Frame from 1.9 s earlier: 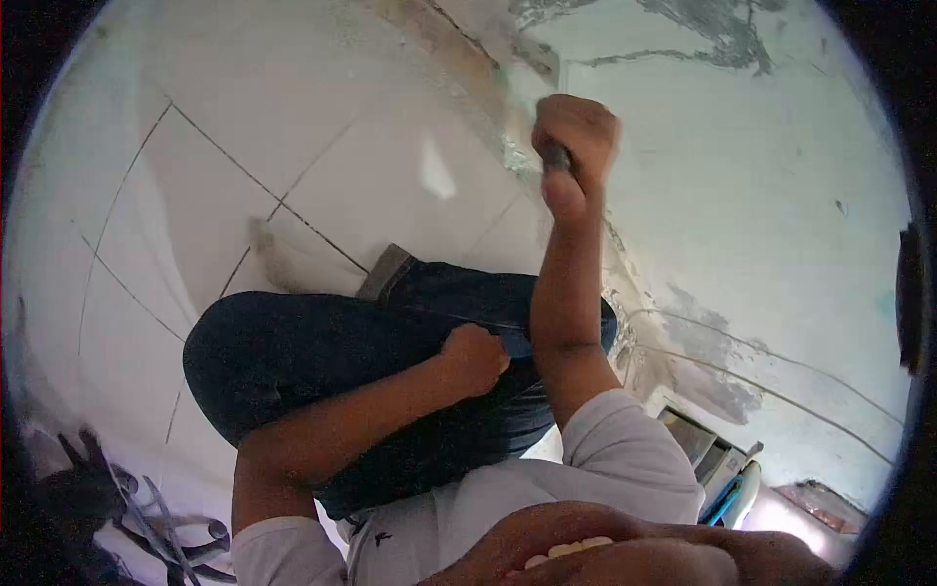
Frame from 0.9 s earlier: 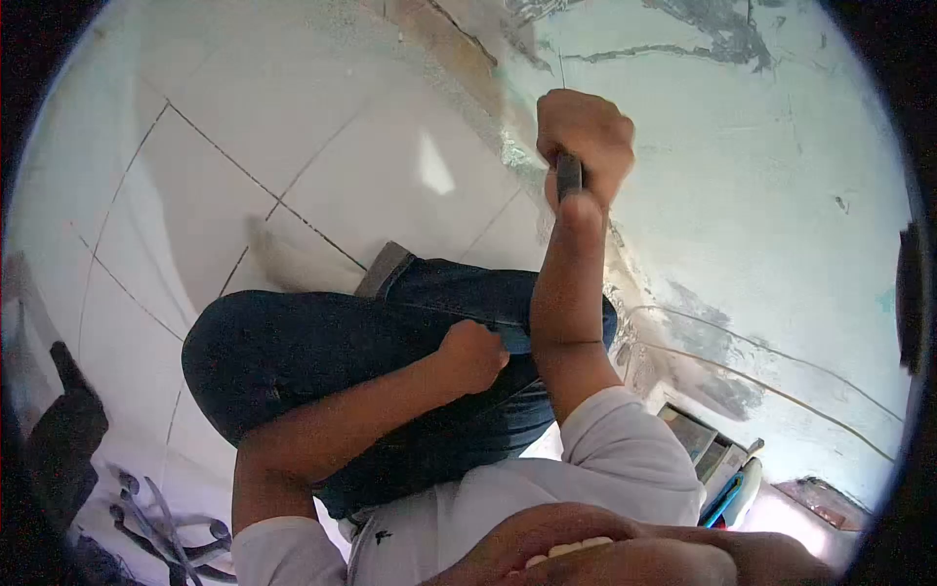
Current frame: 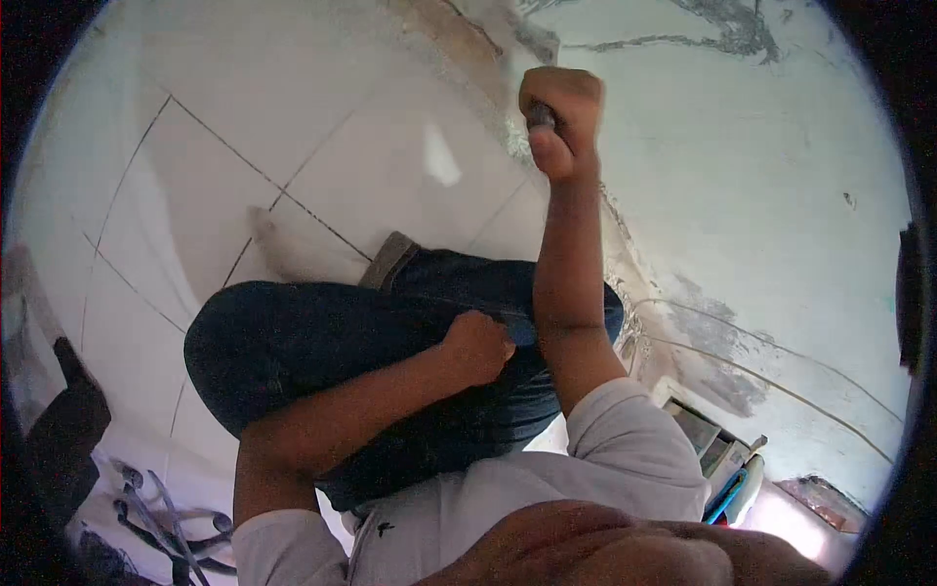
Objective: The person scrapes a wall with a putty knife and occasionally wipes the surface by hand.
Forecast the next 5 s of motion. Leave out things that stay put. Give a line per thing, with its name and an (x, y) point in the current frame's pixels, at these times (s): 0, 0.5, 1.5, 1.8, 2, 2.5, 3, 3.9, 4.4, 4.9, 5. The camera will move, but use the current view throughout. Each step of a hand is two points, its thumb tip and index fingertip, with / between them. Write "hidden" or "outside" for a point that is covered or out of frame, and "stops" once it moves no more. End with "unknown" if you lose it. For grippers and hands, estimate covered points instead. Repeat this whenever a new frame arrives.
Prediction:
metal putty knife with black handle: (540, 100) (528, 110) (768, 214) (788, 199) (790, 184) (748, 170) (779, 213) (784, 199) (753, 182) (774, 181) (765, 185)
right hand: (521, 122)/(531, 110) (502, 152)/(528, 126) (738, 426)/(737, 280) (785, 290)/(755, 210) (795, 319)/(765, 218) (725, 233)/(725, 219) (747, 252)/(750, 242) (774, 238)/(753, 223) (733, 204)/(725, 167) (741, 249)/(738, 194) (734, 256)/(734, 196)

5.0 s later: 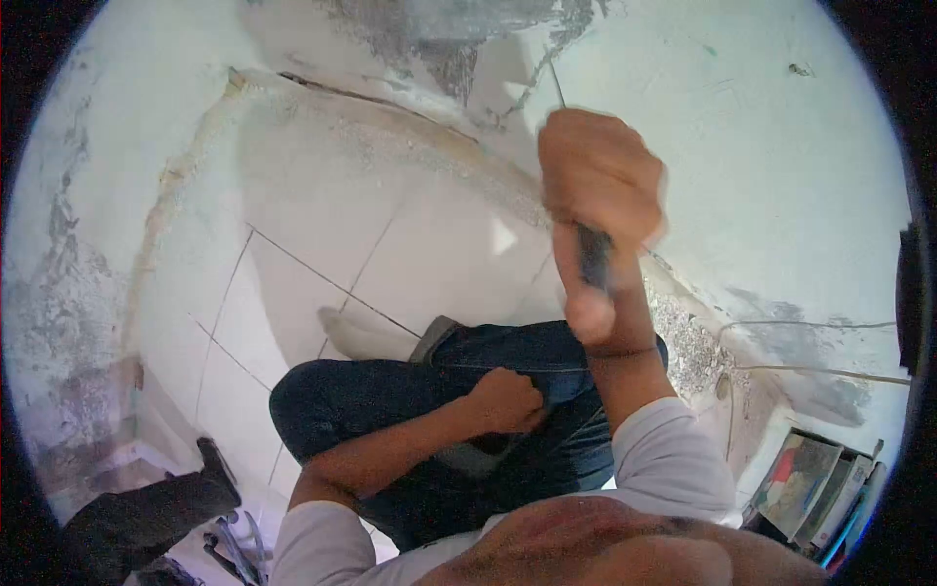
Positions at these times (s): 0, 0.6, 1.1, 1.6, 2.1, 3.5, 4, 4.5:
metal putty knife with black handle: (575, 154) (570, 130) (573, 144) (582, 156) (552, 146) (575, 151) (569, 175) (547, 149)
right hand: (548, 251)/(556, 189) (527, 172)/(558, 146) (536, 172)/(569, 176) (533, 172)/(559, 152) (519, 167)/(559, 173) (523, 137)/(546, 143) (535, 239)/(538, 183) (494, 236)/(514, 170)

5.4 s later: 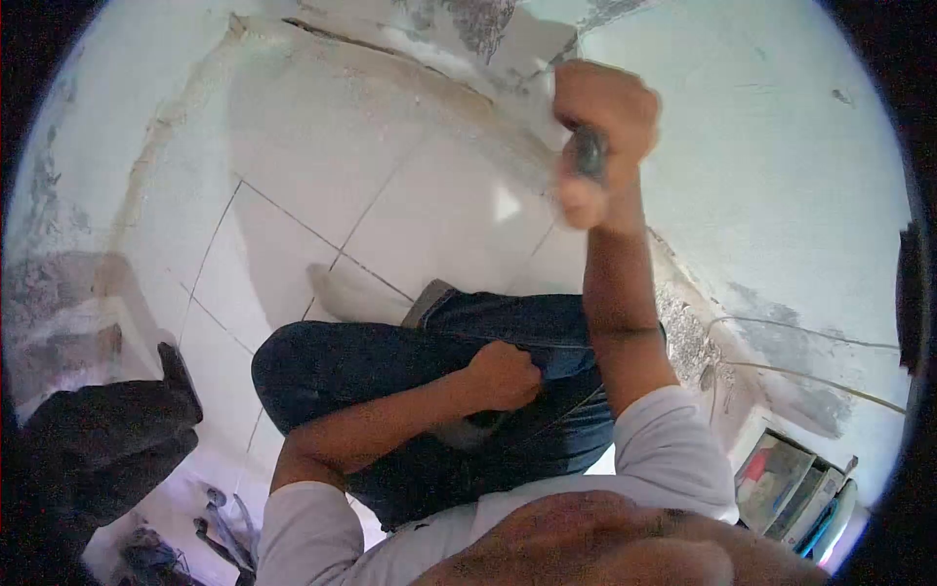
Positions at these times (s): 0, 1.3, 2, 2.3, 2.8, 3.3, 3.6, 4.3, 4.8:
metal putty knife with black handle: (578, 117) (562, 102) (528, 111) (550, 128) (566, 126) (533, 111) (497, 134) (483, 141) (512, 137)
left hand: (530, 392)/(517, 386) (365, 158)/(385, 167) (327, 146)/(349, 149) (326, 146)/(348, 149) stops
right hand: (529, 211)/(557, 137) (528, 142)/(547, 114) (542, 175)/(553, 117) (512, 149)/(559, 138) (518, 129)/(555, 128) (513, 116)/(536, 120) (486, 152)/(519, 141) (469, 193)/(516, 143) (469, 179)/(509, 135)

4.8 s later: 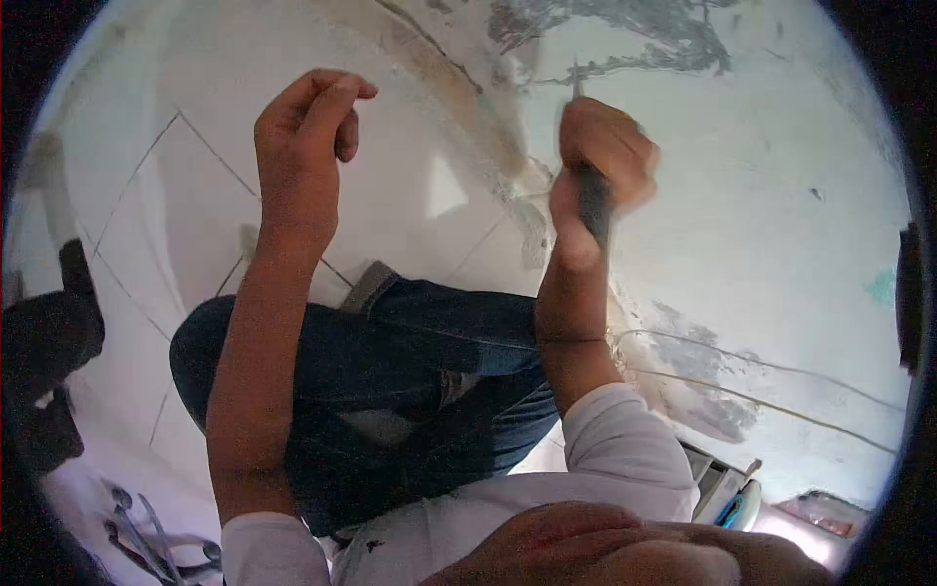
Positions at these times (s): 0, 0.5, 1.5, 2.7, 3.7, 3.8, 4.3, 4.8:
metal putty knife with black handle: (586, 149) (584, 163) (548, 125) (517, 162) (478, 253) (504, 249) (494, 169) (559, 165)
left hand: (349, 83)/(373, 93) (351, 99)/(371, 111) (356, 92)/(378, 104) (358, 89)/(377, 102) (428, 156)/(434, 169) (454, 198)/(454, 206) (478, 193)/(489, 185) (550, 167)/(561, 180)
right hand: (553, 178)/(561, 141) (521, 169)/(564, 154) (510, 118)/(541, 139) (493, 135)/(525, 155) (476, 224)/(490, 223) (509, 213)/(510, 218) (506, 219)/(507, 191) (547, 188)/(571, 162)

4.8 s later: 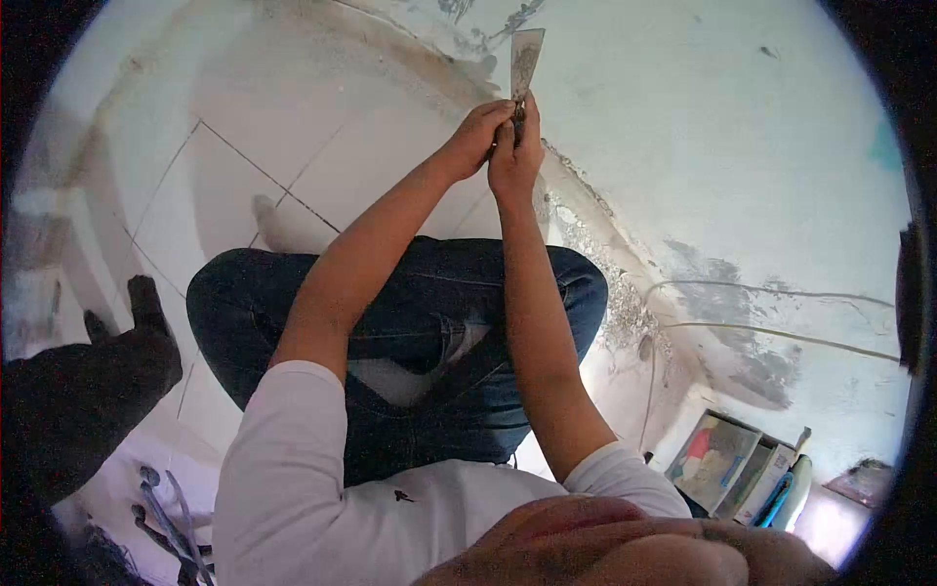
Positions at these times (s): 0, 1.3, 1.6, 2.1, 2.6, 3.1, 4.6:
right hand: (511, 121)/(530, 94) (498, 110)/(517, 88) (503, 109)/(522, 87) (501, 114)/(521, 91) (497, 109)/(514, 84) (491, 120)/(511, 93) (494, 116)/(520, 86)

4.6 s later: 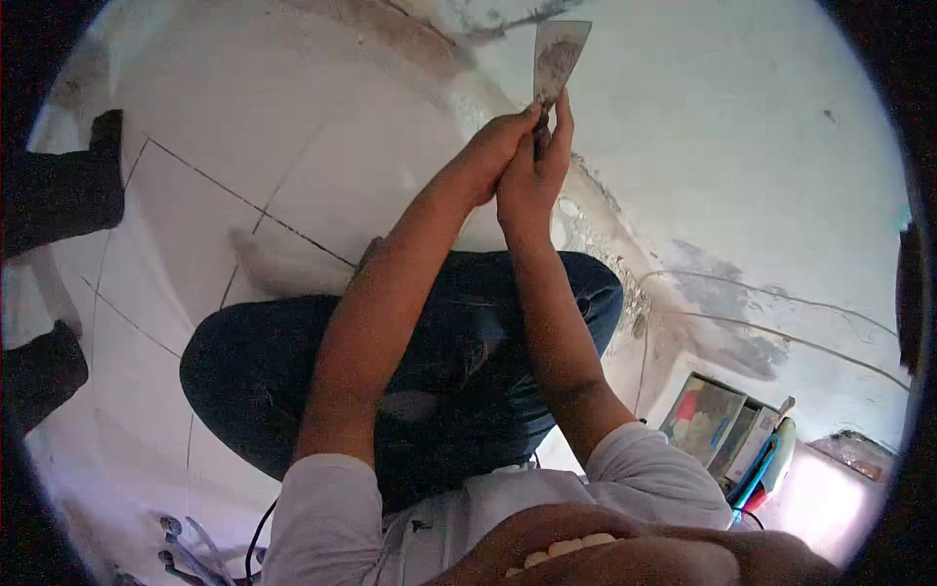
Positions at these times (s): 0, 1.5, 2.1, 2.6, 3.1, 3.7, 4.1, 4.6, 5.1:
metal putty knife with black handle: (546, 100) (541, 91) (536, 82) (536, 90) (537, 102) (529, 88) (529, 96) stops
left hand: (530, 100)/(549, 124) (534, 96)/(549, 122) (530, 91)/(546, 114) (526, 95)/(543, 117) (526, 94)/(542, 118) (522, 97)/(540, 123) (521, 97)/(542, 119) (516, 95)/(528, 117) (511, 90)/(526, 114)
right hand: (527, 127)/(558, 91) (528, 121)/(551, 90) (521, 116)/(546, 85) (523, 120)/(549, 90) (519, 122)/(544, 90) (513, 122)/(539, 89) (510, 124)/(532, 94) (510, 131)/(535, 96) (507, 119)/(532, 86)

